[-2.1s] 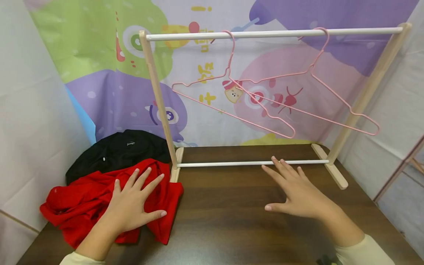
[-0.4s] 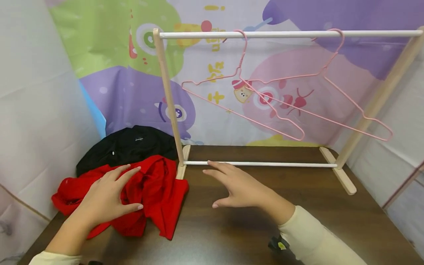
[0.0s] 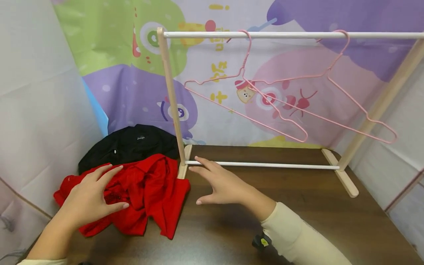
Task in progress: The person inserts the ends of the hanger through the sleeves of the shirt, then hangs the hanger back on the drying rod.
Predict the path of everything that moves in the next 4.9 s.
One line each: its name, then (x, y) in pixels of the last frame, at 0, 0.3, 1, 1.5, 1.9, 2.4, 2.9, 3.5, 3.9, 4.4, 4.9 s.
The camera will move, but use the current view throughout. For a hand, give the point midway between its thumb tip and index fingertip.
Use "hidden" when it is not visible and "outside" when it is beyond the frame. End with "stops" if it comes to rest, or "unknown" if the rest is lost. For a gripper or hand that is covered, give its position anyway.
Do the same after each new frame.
red shirt: (126, 194) (126, 194) (126, 194) (126, 194) (126, 194) (126, 195) (125, 196) (126, 199) (127, 199) (136, 198) (150, 193)
left hand: (128, 182) (118, 180) (91, 186) (80, 184) (75, 184) (93, 182) (89, 188) (88, 185) (88, 180) (98, 173) (110, 166)
right hand: (192, 182) (184, 180) (171, 179) (164, 175) (157, 167) (150, 172) (160, 178) (162, 172) (168, 172) (179, 170) (194, 165)

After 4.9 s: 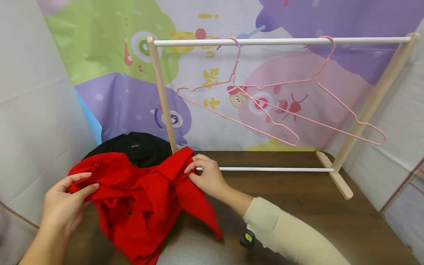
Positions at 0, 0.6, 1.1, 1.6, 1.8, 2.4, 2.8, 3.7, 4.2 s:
red shirt: (140, 201) (159, 197) (179, 195) (198, 194) (207, 194) (218, 195) (223, 197) (224, 201) (225, 201)
left hand: (102, 174) (119, 168) (141, 165) (160, 166) (167, 166) (183, 169) (186, 173) (183, 171) (192, 159)
right hand: (187, 171) (203, 169) (225, 168) (246, 169) (254, 168) (266, 169) (272, 172) (273, 178) (264, 161)

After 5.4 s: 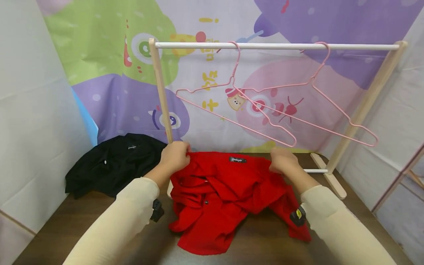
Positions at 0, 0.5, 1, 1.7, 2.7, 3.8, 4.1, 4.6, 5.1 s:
red shirt: (225, 197) (223, 192) (217, 195) (220, 192) (217, 188) (217, 196) stops
left hand: (187, 155) (177, 150) (161, 149) (164, 163) (166, 141) (174, 148) (174, 149) (174, 153) (175, 154)
right hand: (270, 164) (264, 145) (247, 163) (257, 148) (257, 152) (259, 168) (274, 161) (294, 147) (317, 116)

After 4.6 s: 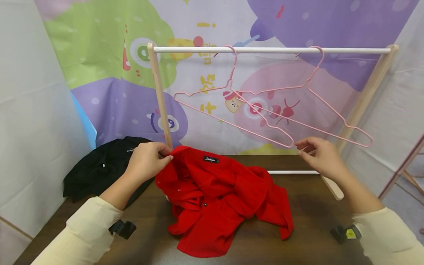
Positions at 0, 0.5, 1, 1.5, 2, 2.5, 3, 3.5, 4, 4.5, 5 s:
pink wire hanger: (305, 106) (305, 106) (305, 106) (303, 108) (306, 103) (314, 105) (317, 123) (315, 143) (312, 163) (305, 176) (288, 181)
right hand: (291, 148) (313, 118) (315, 100) (309, 100) (313, 95) (321, 97) (323, 115) (322, 137) (318, 158) (312, 169) (298, 172)

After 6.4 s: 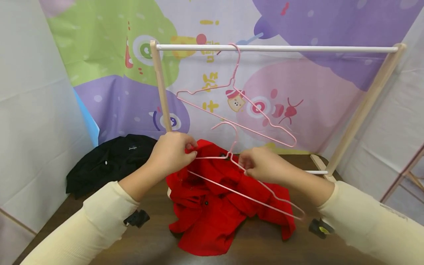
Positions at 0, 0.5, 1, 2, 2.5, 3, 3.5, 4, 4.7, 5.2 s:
pink wire hanger: (231, 175) (226, 171) (225, 171) (223, 170) (222, 170) (220, 169) (218, 167) (218, 162) (217, 155) (220, 158)
left hand: (194, 149) (202, 161) (202, 154) (206, 153) (206, 152) (204, 153) (201, 151) (200, 148) stops
right hand: (241, 169) (236, 166) (236, 167) (235, 165) (249, 168) (252, 169) (258, 172) (273, 166) (282, 164) (280, 166)

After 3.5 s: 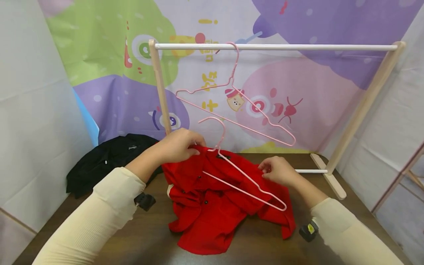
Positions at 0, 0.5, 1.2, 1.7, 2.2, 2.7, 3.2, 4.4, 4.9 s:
red shirt: (217, 194) (219, 191) (219, 188) (221, 188) (225, 188) (224, 188) (223, 188) (225, 189) (227, 190)
pink wire hanger: (217, 166) (217, 161) (216, 154) (219, 157) (225, 157) (226, 156) (220, 153) (227, 156) (230, 157)
left hand: (201, 150) (199, 147) (198, 142) (199, 144) (203, 146) (205, 146) (200, 142) (205, 144) (208, 143)
right hand: (257, 171) (272, 165) (281, 163) (279, 165) (254, 167) (229, 174) (242, 166) (251, 150) (258, 157)

